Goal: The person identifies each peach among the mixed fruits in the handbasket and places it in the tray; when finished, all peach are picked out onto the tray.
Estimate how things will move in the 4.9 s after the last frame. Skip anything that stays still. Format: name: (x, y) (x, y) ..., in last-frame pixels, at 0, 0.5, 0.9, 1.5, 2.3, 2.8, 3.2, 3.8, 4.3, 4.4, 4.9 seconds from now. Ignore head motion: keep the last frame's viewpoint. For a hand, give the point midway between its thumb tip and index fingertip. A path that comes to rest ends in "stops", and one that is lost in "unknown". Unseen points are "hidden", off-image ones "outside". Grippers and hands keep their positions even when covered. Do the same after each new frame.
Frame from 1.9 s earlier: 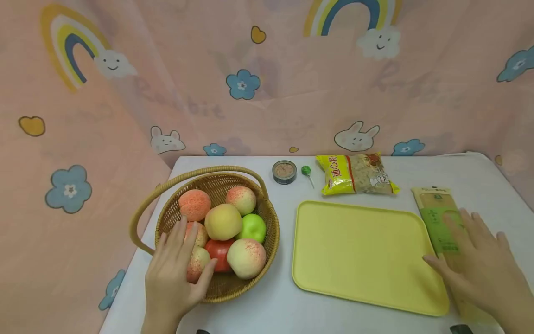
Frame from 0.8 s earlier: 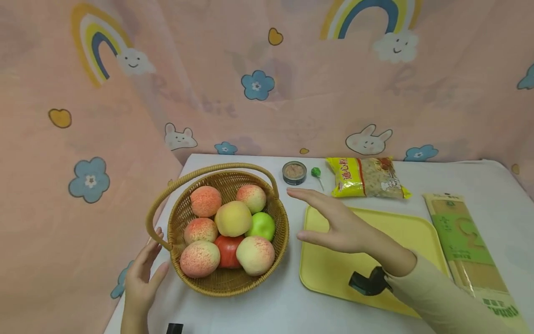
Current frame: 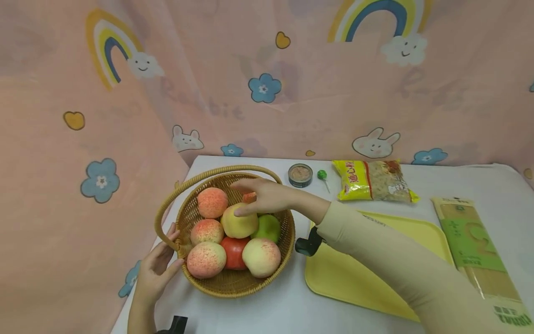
yellow peach with red blush: (239, 221) (239, 221) (239, 222) (238, 225) (259, 224) (326, 211) (337, 214) (338, 217) (340, 217) (340, 217) (335, 210)
right hand: (241, 198) (237, 206) (240, 214) (241, 221) (266, 219) (331, 208) (341, 210) (343, 213) (348, 209) (347, 206) (331, 213)

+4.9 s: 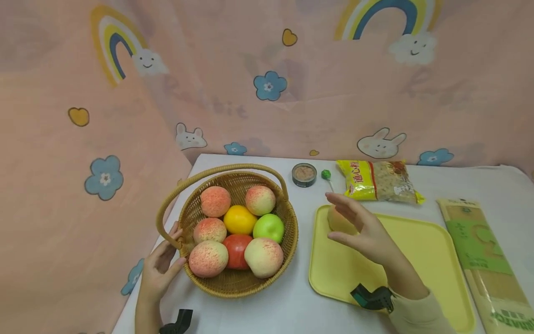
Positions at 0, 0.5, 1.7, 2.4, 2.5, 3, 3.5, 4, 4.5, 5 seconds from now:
right hand: (335, 213) (284, 209) (223, 188) (223, 196) (223, 196) (219, 197) (219, 199) (220, 199) (217, 198) (224, 209)

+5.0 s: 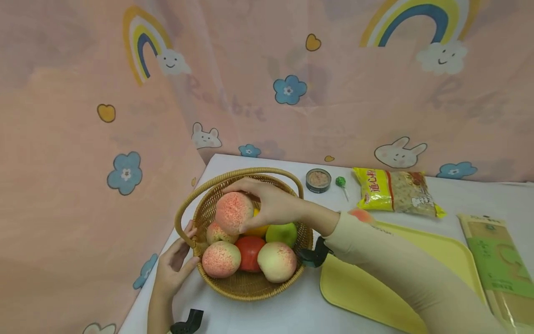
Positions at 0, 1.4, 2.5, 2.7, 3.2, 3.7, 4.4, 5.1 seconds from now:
pink speckled peach: (234, 212) (405, 228) (406, 235) stops
right hand: (240, 210) (410, 226) (411, 233) (413, 230) (417, 219) (358, 227) (261, 228) (228, 243)

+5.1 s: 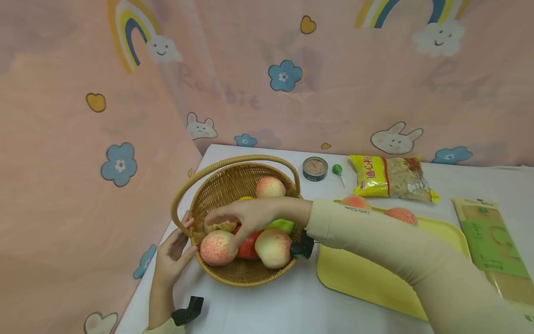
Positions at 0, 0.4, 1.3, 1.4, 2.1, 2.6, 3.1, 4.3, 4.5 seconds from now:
large pink speckled peach: (219, 248) (219, 248) (218, 246) (217, 244) (241, 226) (310, 221) (380, 224) (446, 232) (447, 232)
right hand: (225, 233) (224, 243) (225, 244) (225, 242) (250, 221) (321, 218) (391, 223) (455, 227) (456, 229)

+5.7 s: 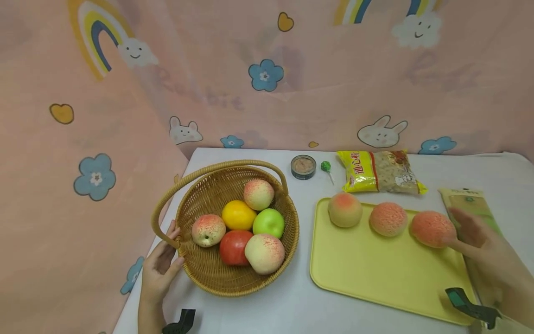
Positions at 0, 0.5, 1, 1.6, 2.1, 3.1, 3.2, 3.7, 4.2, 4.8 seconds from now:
right hand: (452, 219) (429, 215) (328, 222) (243, 203) (217, 204) (213, 218) (213, 218) (215, 222) stops

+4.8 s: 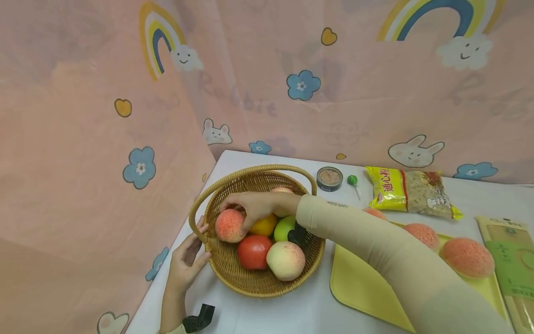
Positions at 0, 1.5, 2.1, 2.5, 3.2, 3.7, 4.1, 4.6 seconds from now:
red and cream speckled peach: (231, 225) (341, 247) (364, 266) (371, 273) stops
right hand: (238, 225) (347, 245) (367, 263) (372, 270) (375, 266) (358, 250) (318, 240) (289, 244)

